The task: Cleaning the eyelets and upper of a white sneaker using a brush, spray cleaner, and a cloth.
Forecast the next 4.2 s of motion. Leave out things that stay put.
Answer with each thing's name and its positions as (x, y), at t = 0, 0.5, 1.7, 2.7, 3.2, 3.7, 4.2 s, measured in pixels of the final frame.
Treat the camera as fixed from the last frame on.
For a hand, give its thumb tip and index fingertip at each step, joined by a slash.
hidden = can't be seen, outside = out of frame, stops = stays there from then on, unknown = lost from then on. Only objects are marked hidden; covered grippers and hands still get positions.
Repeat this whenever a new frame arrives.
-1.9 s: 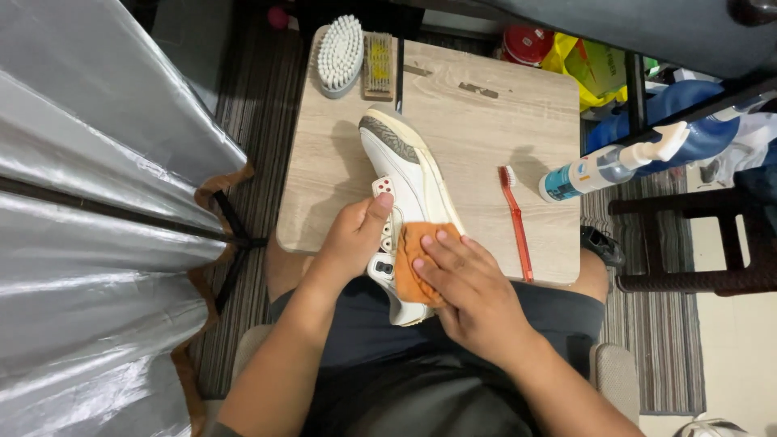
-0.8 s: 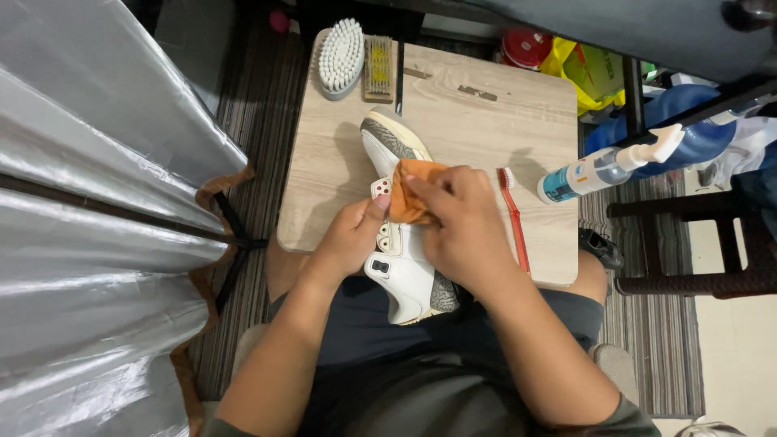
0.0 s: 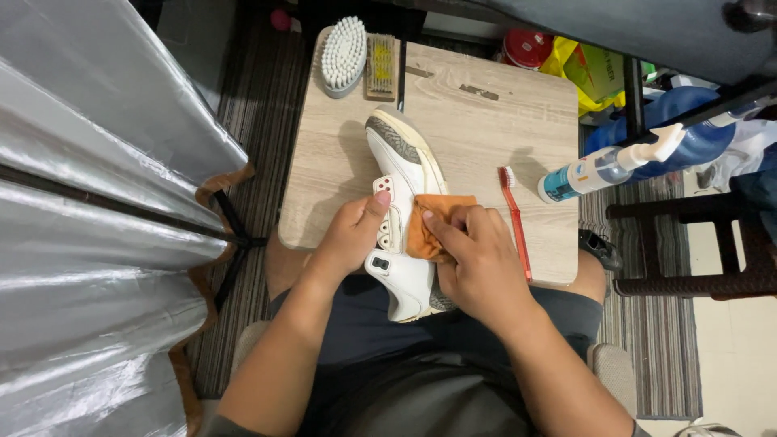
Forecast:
white sneaker: (404, 218) (408, 218) (419, 220) (477, 296) (482, 302) (479, 308) (477, 308)
orange cloth: (433, 225) (445, 246) (459, 274) (528, 356) (531, 359) (527, 371) (530, 366)
left hand: (385, 194)/(396, 226) (390, 193)/(403, 226) (407, 204)/(411, 215) (464, 305)/(468, 312) (469, 310)/(476, 318) (463, 311)/(477, 310) (462, 312)/(470, 317)
right hand: (451, 251)/(427, 224) (464, 268)/(437, 250) (483, 290)/(450, 282) (517, 357)/(503, 288) (517, 355)/(514, 285) (511, 366)/(503, 302) (514, 354)/(511, 296)

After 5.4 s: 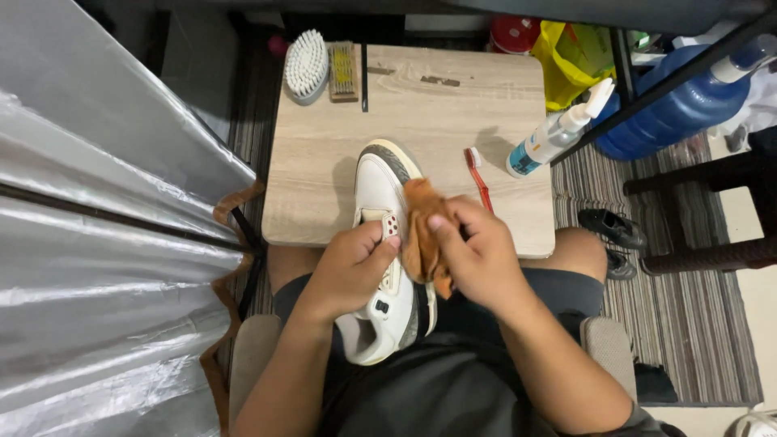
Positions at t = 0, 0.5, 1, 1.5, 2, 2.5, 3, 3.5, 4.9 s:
white sneaker: (391, 252) (394, 243) (395, 239) (397, 240) (392, 238) (386, 236) (386, 233) (376, 239) (329, 192)
orange cloth: (425, 237) (414, 191) (436, 197) (409, 175) (411, 204) (421, 237) (389, 292) (416, 249) (413, 165)
left hand: (395, 237)/(389, 257) (394, 216)/(399, 229) (388, 216)/(393, 225) (393, 213)/(396, 225) (387, 203)/(395, 218) (378, 187)/(389, 220) (370, 186)/(388, 212) (374, 189)/(386, 203) (354, 185)/(350, 194)
right hand: (436, 220)/(434, 228) (414, 198)/(412, 174) (439, 189)/(437, 173) (407, 191)/(400, 164) (411, 214)/(403, 188) (430, 235)/(422, 208) (400, 321)/(387, 281) (427, 260)/(415, 220) (408, 190)/(427, 151)

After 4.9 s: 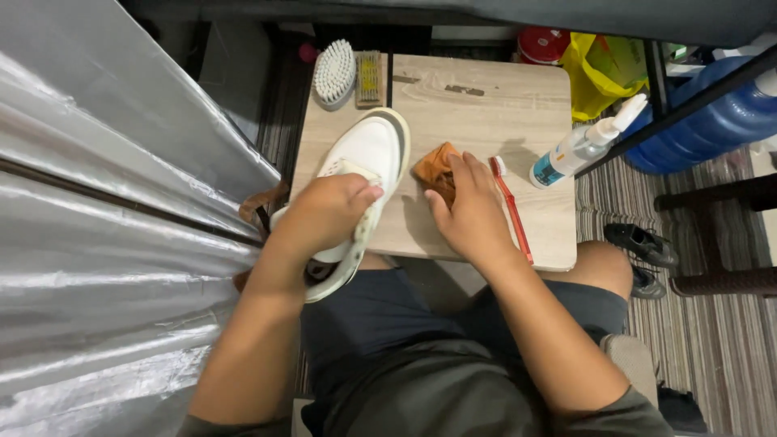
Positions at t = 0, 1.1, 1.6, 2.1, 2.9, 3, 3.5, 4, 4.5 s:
white sneaker: (352, 194) (364, 210) (354, 211) stops
orange cloth: (436, 171) (447, 181) (447, 181) (447, 181) (447, 181) (447, 181) (447, 181) (447, 181) (438, 147)
spray bottle with blue label: (580, 149) (585, 160) (448, 283) (556, 112) (432, 251) (434, 253) (555, 121) (565, 115) (565, 115)
left hand: (377, 188)/(372, 196) (377, 194)/(389, 200) (361, 196)/(375, 192) (353, 186)/(367, 179) (360, 187)/(371, 182) stops
right hand: (429, 196)/(450, 158) (597, 134)/(654, 92) (443, 245)/(424, 222) (571, 78)/(611, 43) (400, 210)/(394, 217) (403, 211)/(395, 219) (580, 75)/(600, 42) (583, 103)/(640, 75) (463, 167)/(451, 145)

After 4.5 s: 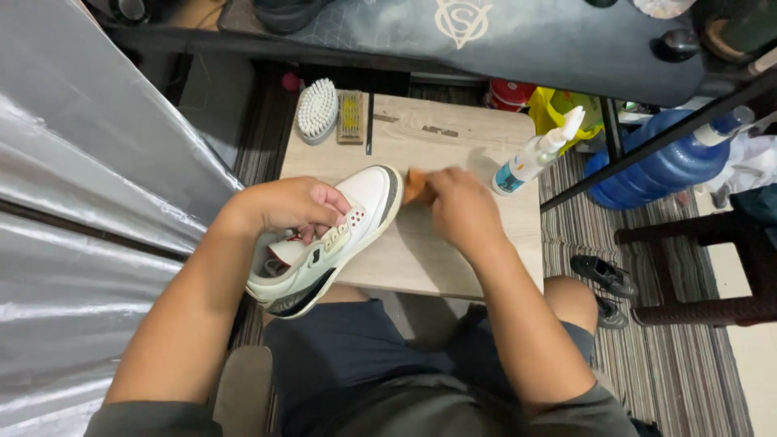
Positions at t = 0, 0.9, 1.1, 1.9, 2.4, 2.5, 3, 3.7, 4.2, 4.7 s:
white sneaker: (333, 240) (347, 255) (362, 268) (378, 269) stops
orange cloth: (416, 186) (428, 145) stops
red toothbrush: (477, 241) (470, 236) (488, 238) (451, 275) (438, 277) (438, 270) (428, 279) (437, 272) (419, 284) (439, 269)
left hand: (340, 223)/(351, 220) (355, 251)/(369, 251) (364, 257)/(379, 259) (386, 245)/(393, 244) (387, 246)/(395, 247) stops
right hand: (440, 204)/(428, 183) (479, 262)/(482, 244) (497, 261)/(493, 243) (462, 296)/(450, 272) (451, 295)/(444, 283) (451, 289)/(442, 275) (441, 301)/(437, 286) (452, 293)/(446, 288) (440, 312)/(428, 284) (452, 291)/(448, 280)

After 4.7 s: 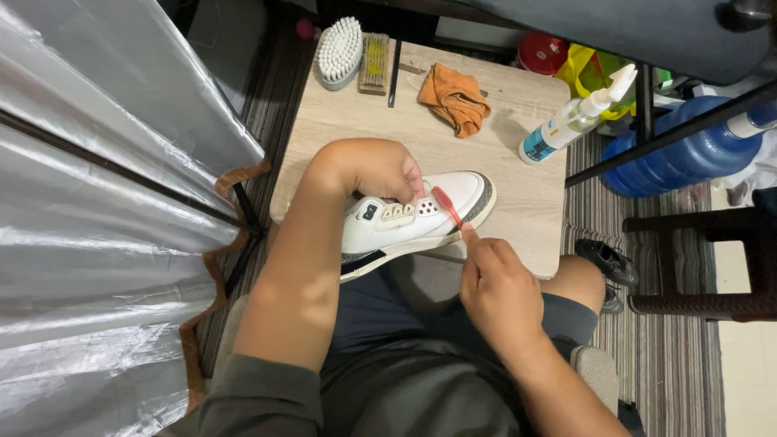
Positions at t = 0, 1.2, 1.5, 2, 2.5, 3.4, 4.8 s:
white sneaker: (398, 222) (400, 219) (401, 219) (404, 219) (407, 220) (411, 209) (414, 208)
red toothbrush: (460, 225) (450, 227) (453, 227) (473, 244) (487, 222) (474, 226) (463, 227)
left hand: (410, 201)/(413, 204) (413, 197)/(413, 199) (420, 194)/(418, 197) (416, 259)/(430, 221) (442, 235)/(438, 236) (436, 221)/(442, 217) (427, 219)/(441, 223)
right hand: (470, 249)/(466, 238) (462, 256)/(458, 250) (463, 250)/(458, 241) (476, 258)/(470, 240) (487, 233)/(485, 212) (496, 205)/(498, 229) (482, 202)/(489, 230)

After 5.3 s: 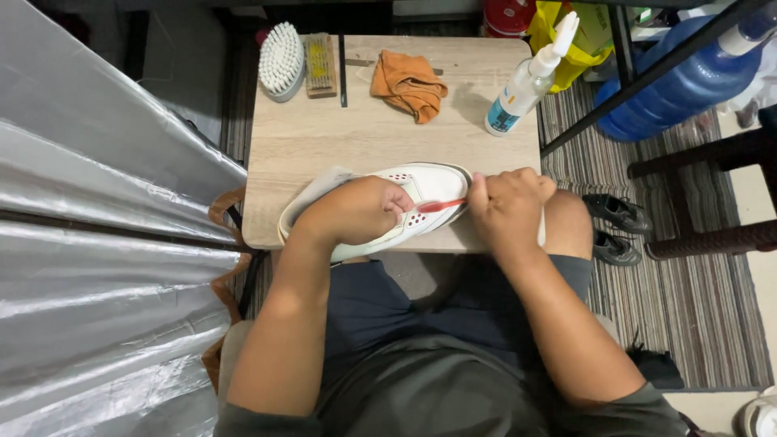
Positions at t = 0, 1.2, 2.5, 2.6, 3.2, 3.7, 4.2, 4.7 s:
red toothbrush: (454, 203) (450, 210) (433, 227) (441, 212) (442, 213) (447, 209) (441, 216) (440, 214)
right hand: (476, 178)/(485, 202) (471, 186)/(481, 211) (447, 199)/(461, 223) (458, 185)/(475, 210) (459, 187)/(472, 210) (469, 184)/(478, 211) (455, 191)/(468, 215) (456, 189)/(468, 215)

